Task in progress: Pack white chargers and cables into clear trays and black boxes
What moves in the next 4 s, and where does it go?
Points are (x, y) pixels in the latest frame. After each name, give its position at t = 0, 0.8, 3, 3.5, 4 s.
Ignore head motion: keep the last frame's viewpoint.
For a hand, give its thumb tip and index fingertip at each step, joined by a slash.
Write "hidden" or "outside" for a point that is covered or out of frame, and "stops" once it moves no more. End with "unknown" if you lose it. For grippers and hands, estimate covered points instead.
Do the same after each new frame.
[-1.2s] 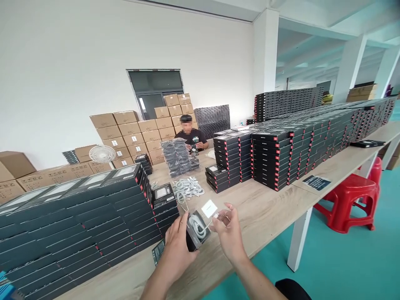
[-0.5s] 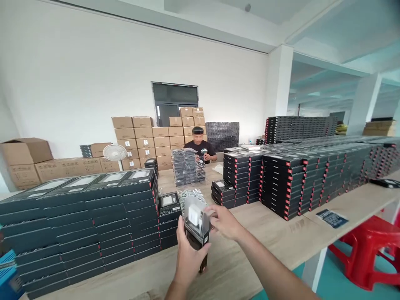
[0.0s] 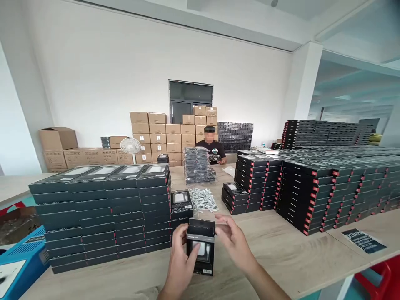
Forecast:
black charger box: (201, 248) (204, 249) (181, 195) stops
black charger box: (235, 189) (235, 189) (235, 189) (234, 192) (215, 260)
left hand: (196, 242)/(189, 226) (196, 233)/(199, 233) unknown
right hand: (216, 228)/(213, 224) (213, 232)/(211, 235) (186, 210)/(189, 190) (237, 203)/(231, 194) (227, 283)/(237, 251)

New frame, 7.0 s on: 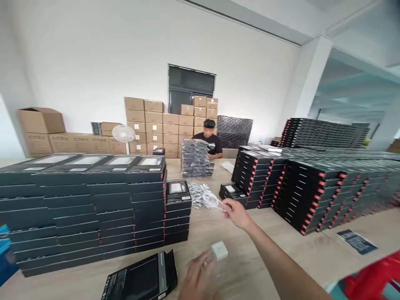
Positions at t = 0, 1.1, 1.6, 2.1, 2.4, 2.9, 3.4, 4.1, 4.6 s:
coiled white cable: (213, 201) (235, 272) (225, 261) (219, 258) (222, 260) (225, 264) (219, 258) (228, 267) (246, 265)
right hand: (218, 205)/(219, 212) (244, 251)/(241, 232) (234, 252)/(235, 259) (222, 255)/(221, 254) (225, 253)/(222, 248) (239, 246)/(224, 257) (229, 268)/(231, 287) (238, 242)/(237, 240) (252, 221)/(250, 245)

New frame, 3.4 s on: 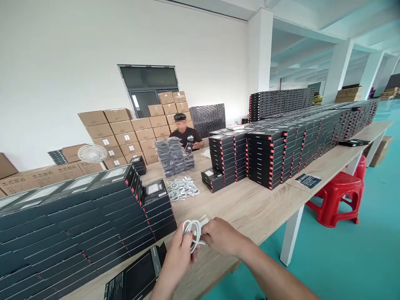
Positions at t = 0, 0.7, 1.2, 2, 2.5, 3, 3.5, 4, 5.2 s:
clear tray with white charger: (201, 231) (201, 231) (201, 231) (206, 227) (194, 224) (194, 224) (195, 221) (193, 223) (195, 236)
coiled white cable: (193, 233) (197, 237) (217, 230) (224, 226) (203, 236) (206, 235) (201, 235) (201, 237) (205, 245)
left hand: (197, 229)/(196, 234) (202, 234)/(199, 242) (192, 236)/(188, 247) (199, 228)/(200, 227) (201, 228)/(196, 226) (201, 230)/(192, 225) (204, 232)/(195, 223) (203, 233)/(195, 226) (201, 239)/(192, 223)
right hand: (203, 238)/(205, 250) (199, 216)/(200, 214) (216, 196)/(219, 214) (232, 205)/(223, 210) (206, 224)/(203, 212) (210, 229)/(204, 220) (207, 228)/(205, 220) (209, 222)/(209, 221) (208, 222)/(210, 218)

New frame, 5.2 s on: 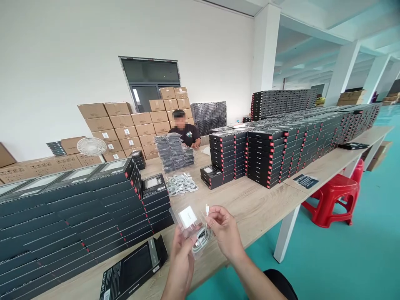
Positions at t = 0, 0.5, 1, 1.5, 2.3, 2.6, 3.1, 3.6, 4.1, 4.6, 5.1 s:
black charger box: (135, 269) (135, 269) (135, 269) (135, 269) (135, 269) (135, 269) (135, 269) (135, 269) (164, 257) (171, 246) (189, 229)
clear tray with white charger: (193, 227) (190, 230) (192, 236) (190, 236) (187, 231) (191, 235) (200, 245) (213, 234) (194, 214) (195, 226) (196, 215)
coiled white cable: (201, 238) (197, 243) (198, 251) (197, 252) (194, 247) (196, 249) (201, 264) (209, 245) (183, 220) (189, 235) (191, 224)
left hand: (197, 232)/(190, 217) (192, 237)/(189, 213) (194, 242)/(190, 218) (194, 242)/(189, 216) (188, 240)/(189, 218) (193, 242)/(194, 222) (199, 252)/(196, 224) (168, 246)/(164, 224) (173, 271)/(181, 232) (184, 254)/(181, 217) (195, 243)/(182, 207)
right hand: (205, 216)/(208, 213) (202, 218)/(192, 213) (200, 221)/(194, 222) (205, 229)/(192, 217) (204, 251)/(197, 231) (207, 254)/(198, 243) (204, 232)/(205, 210) (220, 221)/(223, 212) (205, 215)/(214, 206) (209, 222)/(211, 208) (199, 222)/(193, 212)

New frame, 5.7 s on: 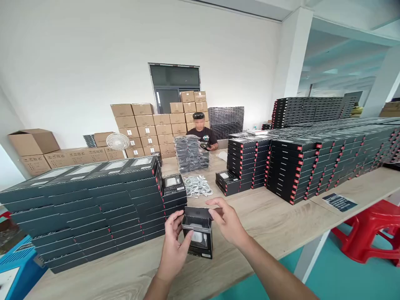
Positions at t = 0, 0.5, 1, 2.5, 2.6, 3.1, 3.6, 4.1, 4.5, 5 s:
black charger box: (198, 233) (200, 236) (201, 238) (172, 176) stops
black charger box: (227, 177) (227, 177) (227, 177) (224, 187) (219, 205) (209, 241) (203, 245) (199, 243) (202, 245) (204, 245)
left hand: (190, 228)/(180, 211) (187, 228)/(186, 220) (186, 225)/(194, 225) unknown
right hand: (210, 211)/(206, 207) (209, 229)/(207, 221) (208, 224)/(204, 226) (228, 202)/(222, 190) (224, 220)/(218, 203) (211, 256)/(211, 234) (221, 251)/(210, 233) (224, 238)/(222, 220) (222, 247)/(216, 232) (225, 251)/(217, 236)

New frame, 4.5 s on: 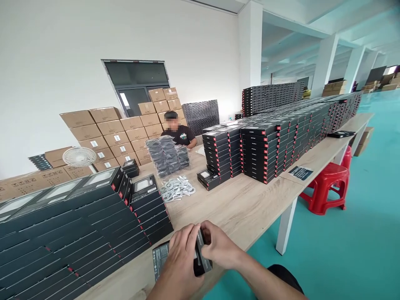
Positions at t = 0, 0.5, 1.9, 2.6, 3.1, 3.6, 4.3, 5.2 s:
black charger box: (183, 254) (184, 255) (134, 279) stops
coiled white cable: hidden hidden hidden (188, 188) (193, 238) (196, 241) (193, 236) (197, 239)
left hand: (196, 264)/(202, 226) (191, 266)/(201, 229) (162, 277)/(165, 242) unknown
right hand: (204, 250)/(197, 235) (206, 253)/(197, 240) (206, 213)/(212, 214) (190, 184)/(192, 184) (194, 235)/(197, 239) (201, 225)/(201, 224) (206, 213)/(203, 204) (202, 224)/(201, 221)

